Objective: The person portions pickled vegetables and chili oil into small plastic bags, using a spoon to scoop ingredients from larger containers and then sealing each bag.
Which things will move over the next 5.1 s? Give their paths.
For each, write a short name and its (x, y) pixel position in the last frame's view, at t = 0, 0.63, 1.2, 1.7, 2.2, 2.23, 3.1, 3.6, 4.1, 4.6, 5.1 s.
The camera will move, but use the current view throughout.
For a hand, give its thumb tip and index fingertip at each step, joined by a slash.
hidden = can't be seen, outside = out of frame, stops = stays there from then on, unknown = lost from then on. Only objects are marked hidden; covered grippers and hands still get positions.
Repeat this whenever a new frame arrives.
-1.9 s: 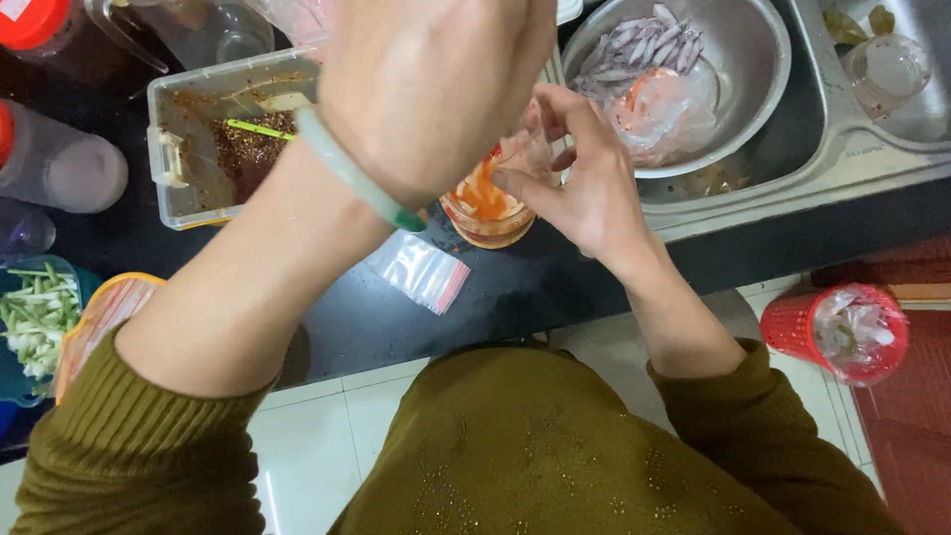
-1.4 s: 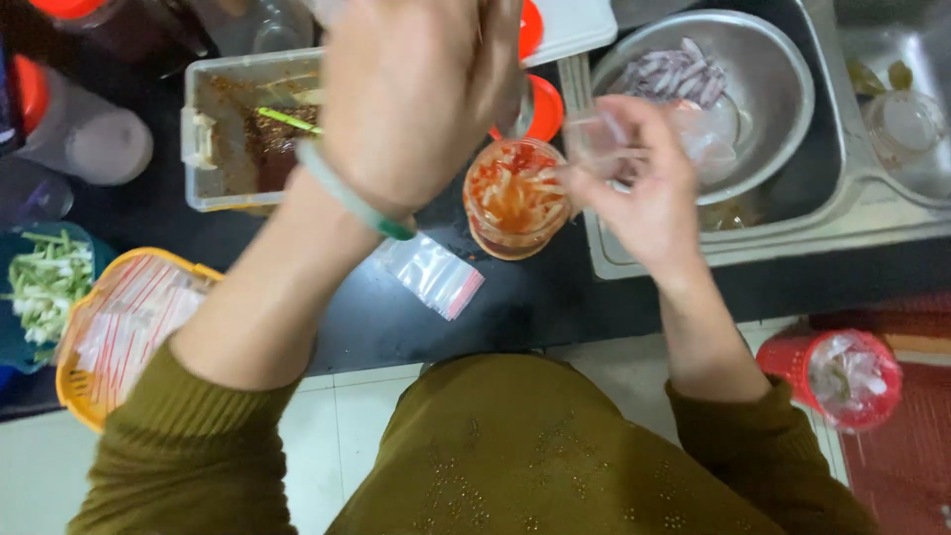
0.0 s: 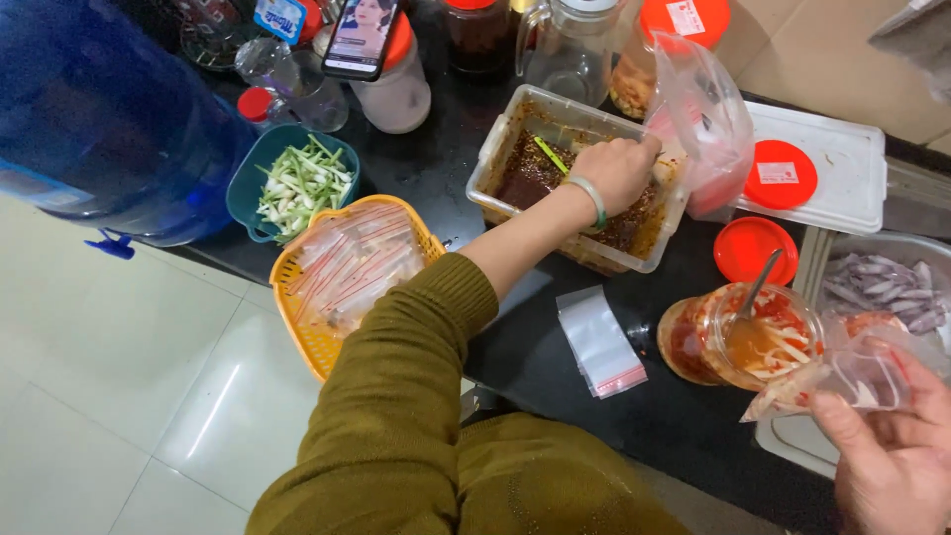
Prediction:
black spoon: hidden hidden hidden hidden hidden hidden (617, 191) (607, 176) (648, 123) (761, 195) (777, 212)
small clear zip bag: (832, 383) (823, 376) (822, 371) (807, 370) (771, 383) (771, 383) (677, 335) (668, 291) (670, 232) (693, 226) (706, 230)
left hand: (633, 167)/(642, 159) (647, 165)/(631, 166) (644, 161)/(630, 160) (642, 151)/(631, 147) (644, 172)/(626, 176) (644, 177)/(626, 181) (609, 153)/(605, 172) (583, 137)/(590, 157) (602, 76)/(610, 99) (695, 200)/(706, 190) (707, 238)/(718, 220)
right hand: (819, 394)/(887, 348) (807, 391)/(874, 341) (807, 390)/(869, 338) (793, 383)/(851, 337) (756, 404)/(805, 354) (754, 406)/(804, 355) (657, 354)/(693, 305) (640, 305)/(672, 262) (634, 251)/(686, 206) (653, 237)/(712, 197) (663, 243)/(725, 204)

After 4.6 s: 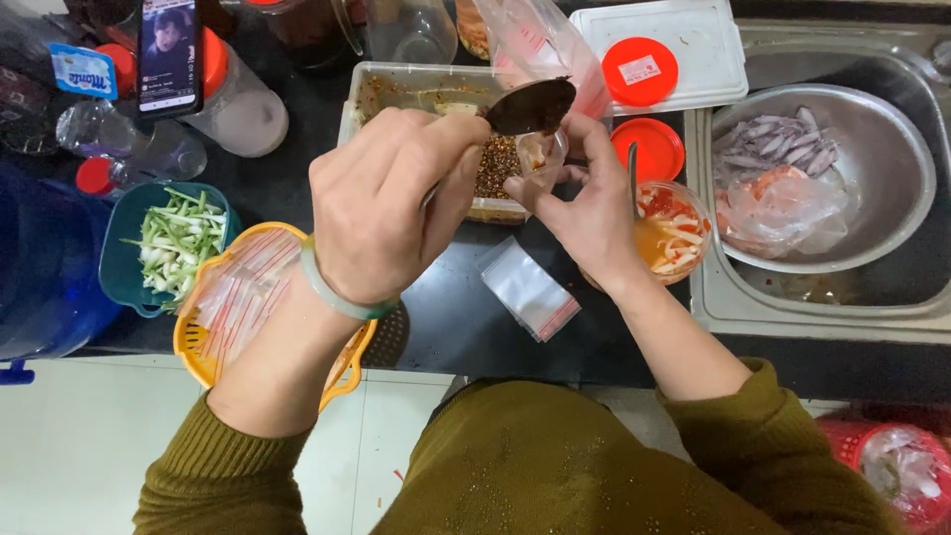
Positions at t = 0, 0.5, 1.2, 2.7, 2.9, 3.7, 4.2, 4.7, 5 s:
black spoon: (505, 119) (523, 130) (454, 114) (514, 133) stops
small clear zip bag: (541, 158) (551, 158) (538, 167) (501, 231) (506, 232) (528, 224) (534, 215) (538, 221) (537, 227)
left hand: (465, 142)/(475, 128) (490, 177)/(494, 155) (380, 88)/(408, 100) (436, 250)/(446, 216) (503, 274)/(456, 216) (516, 268)/(473, 221) (507, 266)/(492, 208) (564, 271)/(499, 197) (547, 257)/(506, 203)
right hand: (509, 181)/(547, 123) (517, 185)/(558, 126) (513, 193)/(546, 128) (472, 268)/(497, 190) (479, 269)/(512, 192) (502, 253)/(540, 184) (502, 241)/(545, 174) (503, 246)/(548, 179) (504, 246)/(552, 184)

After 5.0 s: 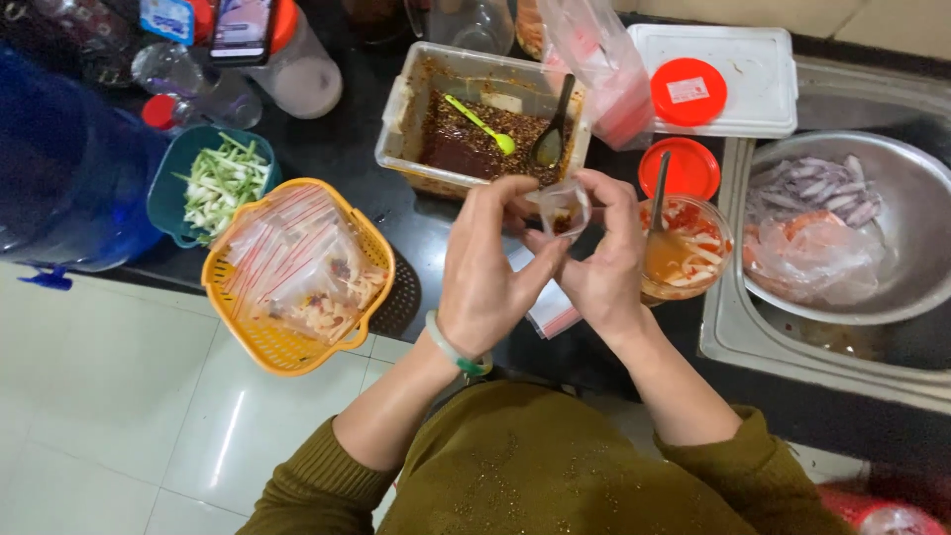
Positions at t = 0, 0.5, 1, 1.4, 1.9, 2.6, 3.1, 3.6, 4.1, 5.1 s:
small clear zip bag: (560, 211) (568, 217) (564, 298) (557, 283) (561, 256) (566, 230) (573, 247) (539, 224) (510, 255) (323, 269)
left hand: (565, 241)/(534, 180) (545, 235)/(546, 230) (518, 270)/(531, 273) (517, 260)/(530, 258) (523, 231)/(524, 198) (534, 247)/(541, 181) (558, 239)/(556, 216) (513, 211)/(511, 203) (497, 241)/(496, 236) (291, 266)/(285, 251)
right hand: (526, 228)/(582, 173) (546, 262)/(585, 182) (621, 316)/(516, 277) (587, 288)/(512, 263) (598, 251)/(533, 225) (557, 254)/(567, 190) (618, 224)/(551, 214) (560, 204)/(561, 194) (512, 234)/(513, 234) (459, 270)/(455, 245)

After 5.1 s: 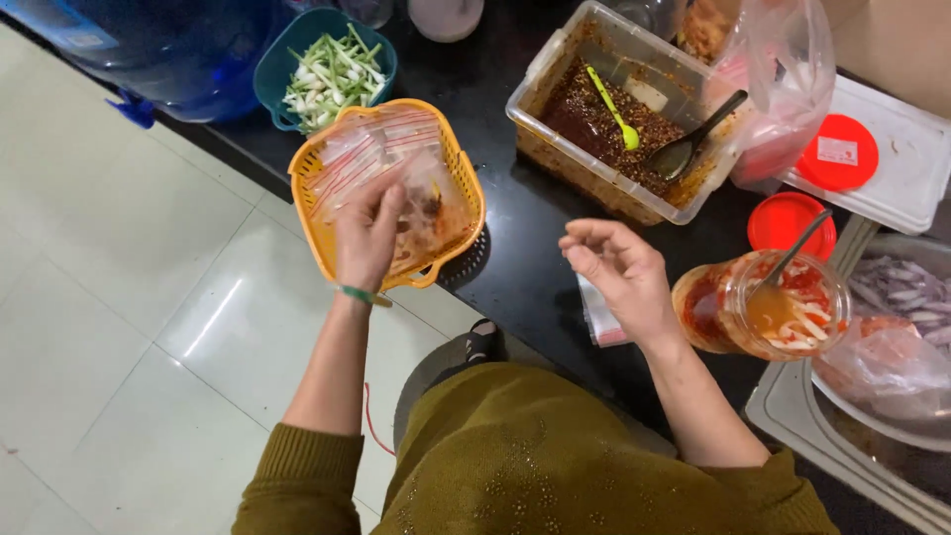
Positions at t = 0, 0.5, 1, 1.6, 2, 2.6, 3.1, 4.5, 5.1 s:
small clear zip bag: hidden hidden hidden hidden hidden (612, 291) (618, 299) (661, 329) (659, 353)
left hand: (396, 188)/(393, 171) (708, 171)/(726, 141) outside outside outside/(916, 138) (609, 330)/(602, 326) (630, 353)/(638, 322) (655, 331)/(653, 340) (658, 345)/(644, 339)
right hand: (566, 252)/(568, 225) (670, 360)/(665, 339) (877, 401)/(870, 382) outside outside (662, 377)/(661, 370) (628, 334)/(623, 342) (674, 351)/(675, 365) (674, 376)/(692, 380)

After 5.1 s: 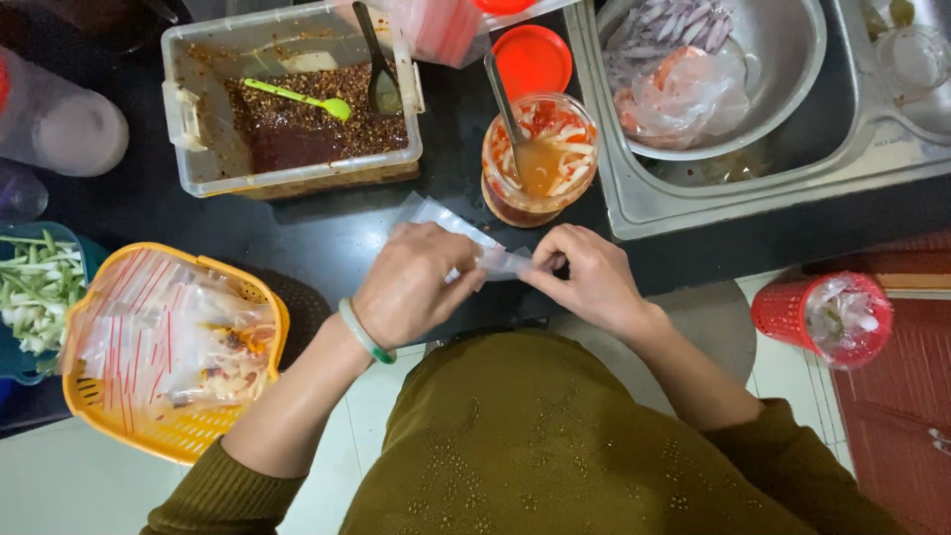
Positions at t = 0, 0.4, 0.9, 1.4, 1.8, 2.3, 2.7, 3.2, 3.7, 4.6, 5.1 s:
metal spoon: (508, 116) (508, 116) (523, 156) (532, 154) (522, 146) (522, 155) (529, 161) (517, 158) (480, 116) (519, 165) (540, 177)
small clear zip bag: (502, 265) (532, 291) (592, 249) (593, 239) (586, 247) (583, 245) (583, 243) (588, 240) (647, 175) (642, 174) (631, 177)
left hand: (479, 271)/(465, 277) (523, 312)/(514, 309) (542, 118)/(538, 119) (523, 153)/(530, 143) (485, 129)/(508, 135) (488, 131)/(510, 145) (497, 145)/(517, 153) (476, 142)/(503, 150) (428, 71)/(460, 91) (481, 151)/(503, 159) (522, 189)/(537, 180)
right hand: (525, 273)/(538, 265) (528, 322)/(499, 273) (570, 291)/(579, 212) (571, 279)/(594, 197) (566, 285)/(586, 206) (567, 284)/(585, 208) (566, 283)/(586, 205) (572, 281)/(592, 202) (613, 209)/(644, 123) (612, 207)/(641, 126) (598, 211)/(625, 129)

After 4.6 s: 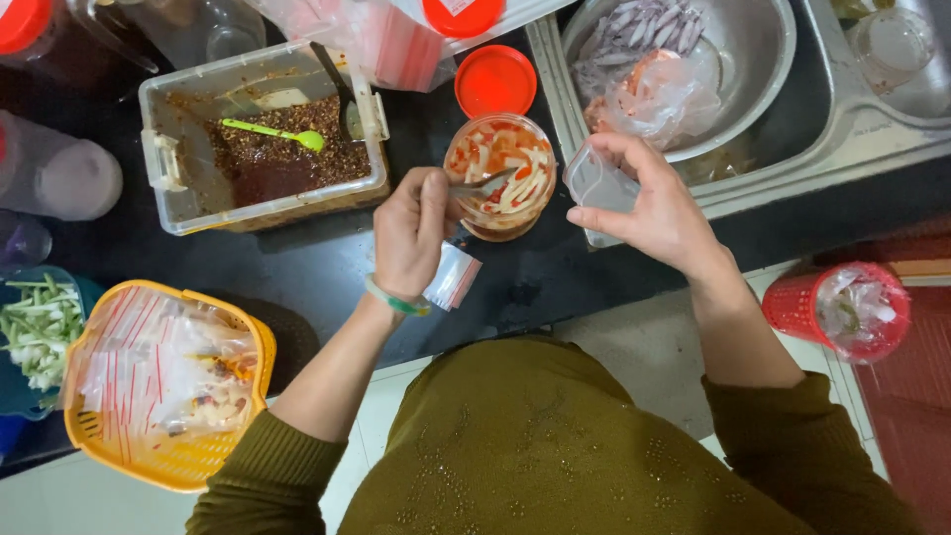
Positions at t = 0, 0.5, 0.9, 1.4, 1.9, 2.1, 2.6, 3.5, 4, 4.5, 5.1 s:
metal spoon: (475, 187) (493, 199) (444, 159) (422, 102) (437, 112) (439, 132) (533, 143) (470, 170) (451, 160) stops
black spoon: (343, 97) (343, 97) (343, 97) (343, 97) (343, 97) (343, 97) (343, 97) (343, 97) (343, 97) (242, 122) (159, 142)
small clear zip bag: (600, 187) (588, 191) (601, 186) (582, 170) (560, 156) (563, 163) (546, 166) (614, 172) (573, 227) (447, 288) (418, 273)
left hand: (431, 178)/(456, 184) (470, 213)/(488, 203) (386, 145)/(419, 149) (349, 64)/(391, 85) (367, 67)/(410, 93) (395, 72)/(421, 110) (555, 46)/(517, 81) (463, 121)/(454, 142) (287, 90)/(297, 87) (325, 93)/(314, 79) (286, 105)/(288, 104)
right hand: (569, 223)/(591, 142) (556, 227)/(575, 146) (571, 222)/(592, 139) (552, 207)/(566, 126) (528, 192)/(557, 112) (530, 200)/(552, 118) (504, 191)/(532, 115) (679, 168)/(600, 95) (612, 235)/(567, 162) (451, 327)/(434, 255) (412, 299)/(410, 236)

